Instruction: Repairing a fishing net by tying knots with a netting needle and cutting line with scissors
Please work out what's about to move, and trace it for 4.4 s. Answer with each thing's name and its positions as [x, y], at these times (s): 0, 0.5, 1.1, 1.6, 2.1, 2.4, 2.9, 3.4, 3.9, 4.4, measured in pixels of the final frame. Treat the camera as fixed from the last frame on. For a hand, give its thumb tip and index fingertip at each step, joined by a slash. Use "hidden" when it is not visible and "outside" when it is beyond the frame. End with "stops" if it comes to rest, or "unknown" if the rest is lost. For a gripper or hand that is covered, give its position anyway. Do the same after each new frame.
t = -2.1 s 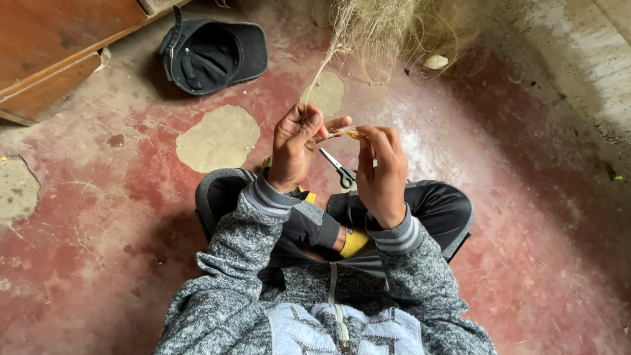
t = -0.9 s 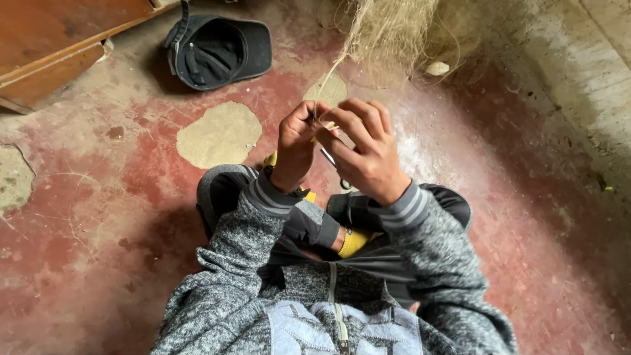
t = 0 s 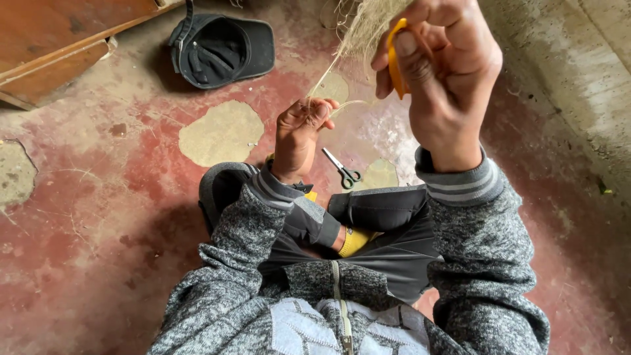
orange plastic netting needle: [393, 57] [386, 62] [368, 92] [361, 105] [369, 107] [356, 107] [353, 109] [390, 102] [448, 91] [387, 102]
pale nylon fishing net: [371, 25] [364, 26] [380, 29] [379, 33] [379, 34] [376, 32] [375, 30] [372, 31] [375, 34] [374, 37]
left hand: [322, 109]/[328, 111] [328, 109]/[333, 101] [325, 108]/[333, 113] [326, 106]/[331, 108] [324, 106]/[331, 111] [325, 109]/[333, 115] [324, 109]/[332, 115] [328, 112]/[333, 117] [327, 123]/[337, 112] [332, 123]/[342, 114]
right hand: [402, 34]/[412, 35] [393, 39]/[400, 35] [383, 81]/[368, 84] [352, 101]/[351, 97] [371, 108]/[370, 107] [349, 105]/[350, 104] [346, 108]/[347, 105] [330, 116]/[323, 114] [428, 95]/[433, 90] [367, 115]/[363, 112]

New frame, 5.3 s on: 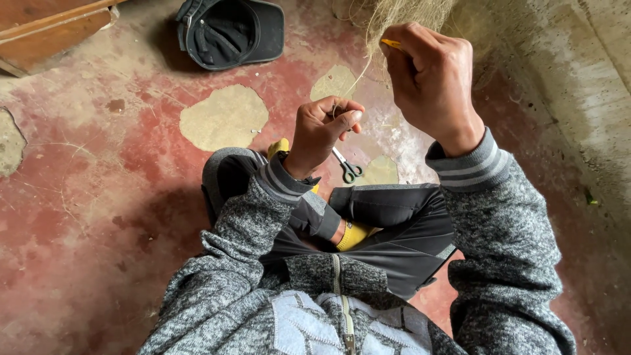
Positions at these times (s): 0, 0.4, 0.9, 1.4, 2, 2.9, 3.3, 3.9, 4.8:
orange plastic netting needle: [393, 44] [400, 40] [398, 41] [391, 57] [378, 107] [395, 113] [406, 115] [402, 119] [400, 108]
pale nylon fishing net: [402, 13] [402, 11] [403, 12] [404, 16] [402, 30] [404, 32] [405, 30] [412, 31] [432, 14]
left hand: [355, 113]/[361, 113] [359, 110]/[358, 116] [359, 111]/[358, 115] [353, 105]/[354, 109] [349, 101]/[351, 108] [349, 97]/[352, 106] [345, 95]/[348, 106] [358, 96]/[362, 103] [369, 92]/[371, 103]
right hand: [391, 39]/[388, 52] [391, 37]/[392, 47] [397, 34]/[395, 46] [389, 52]/[383, 59] [390, 103]/[380, 105] [362, 115]/[372, 99] [378, 107]/[376, 114] [376, 113]/[375, 119] [412, 115]/[396, 103]

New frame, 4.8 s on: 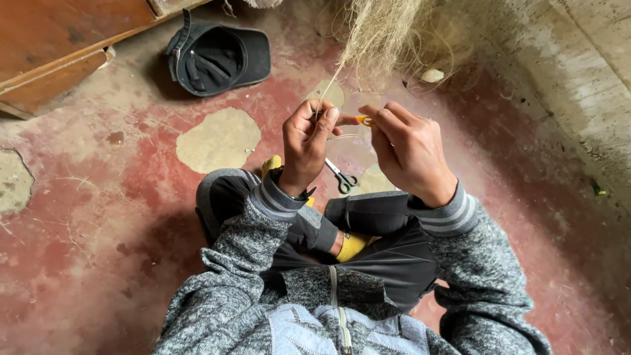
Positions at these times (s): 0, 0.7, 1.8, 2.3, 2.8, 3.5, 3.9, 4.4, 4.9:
orange plastic netting needle: [365, 120] [356, 119] [338, 119] [340, 115] [374, 225] [351, 184] [351, 191] [359, 196] [381, 176]
pale nylon fishing net: [383, 32] [380, 30] [376, 30] [374, 32] [377, 35] [381, 40] [394, 41] [400, 41] [380, 35]
left hand: [333, 109]/[338, 118] [333, 111]/[336, 117] [330, 113]/[333, 116] [328, 112]/[331, 117] [321, 109]/[323, 123] [335, 114]/[334, 124] [371, 121]/[367, 124] [366, 119]/[365, 124] [308, 110]/[326, 115]
right hand: [377, 126]/[361, 116] [361, 123]/[355, 110] [353, 126]/[340, 113] [336, 122]/[326, 114] [370, 216]/[355, 224] [341, 180]/[327, 171] [349, 185]/[337, 178] [353, 188]/[341, 181] [367, 168]/[357, 160]

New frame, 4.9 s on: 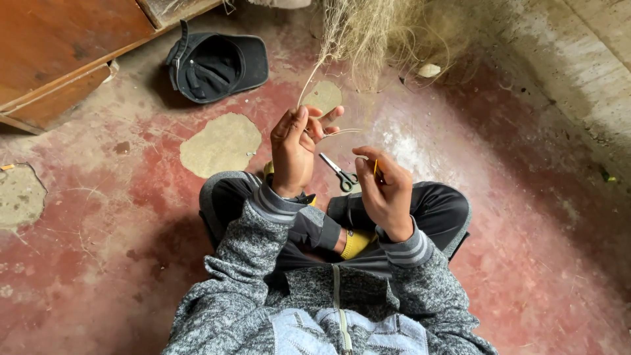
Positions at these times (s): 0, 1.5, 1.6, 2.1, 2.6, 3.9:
orange plastic netting needle: [376, 168] [327, 133] [329, 132] [332, 146] [380, 55] [429, 40]
left hand: [301, 107]/[320, 111] [305, 122]/[319, 134] [306, 121]/[319, 134] [308, 121]/[320, 134] [332, 138]/[329, 128] [316, 127]/[323, 130]
right hand: [361, 160]/[351, 152] [342, 123]/[327, 127] [338, 127]/[325, 124] [333, 140]/[322, 136] [403, 39]/[400, 34] [459, 4]/[459, 16]

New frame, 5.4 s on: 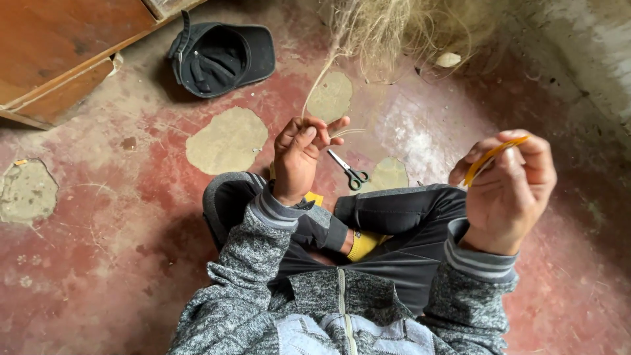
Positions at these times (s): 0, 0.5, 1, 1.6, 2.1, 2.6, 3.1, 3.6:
orange plastic netting needle: [491, 154] [383, 157] [373, 157] [374, 162] [374, 163] [373, 167] [372, 171] [376, 149]
pale nylon fishing net: [377, 30] [362, 17] [364, 20] [363, 20] [366, 20] [365, 21] [364, 23] [360, 28]
left hand: [312, 130]/[323, 129] [300, 116]/[309, 126] [300, 116]/[306, 122] [303, 120]/[309, 128] [304, 120]/[311, 128] [305, 123]/[312, 130] [307, 126]/[313, 129] [310, 129]/[312, 128]
right hand: [507, 154]/[502, 140] [388, 156]/[384, 146] [376, 154]/[374, 144] [378, 158]/[375, 151] [377, 159]/[374, 151] [376, 162]/[373, 153] [376, 167]/[373, 158] [381, 152]/[376, 145]

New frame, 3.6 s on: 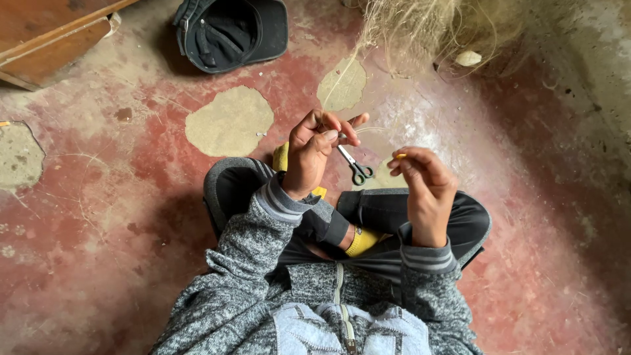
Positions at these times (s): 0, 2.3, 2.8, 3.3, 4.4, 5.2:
orange plastic netting needle: [400, 157] [465, 37] [394, 73] [383, 122] [366, 125] [362, 120]
pale nylon fishing net: [406, 25] [392, 41] [360, 38] [397, 46] stops
left hand: [335, 131]/[336, 129] [336, 126]/[340, 121] [336, 113]/[340, 114] [335, 111]/[340, 111] [342, 116]/[347, 117] [342, 119]/[346, 119]
right hand: [405, 161]/[400, 152] [557, 60]/[477, 59] [393, 37]/[405, 50] [394, 121]/[385, 119] [377, 129]/[372, 127] [375, 125]/[368, 122]

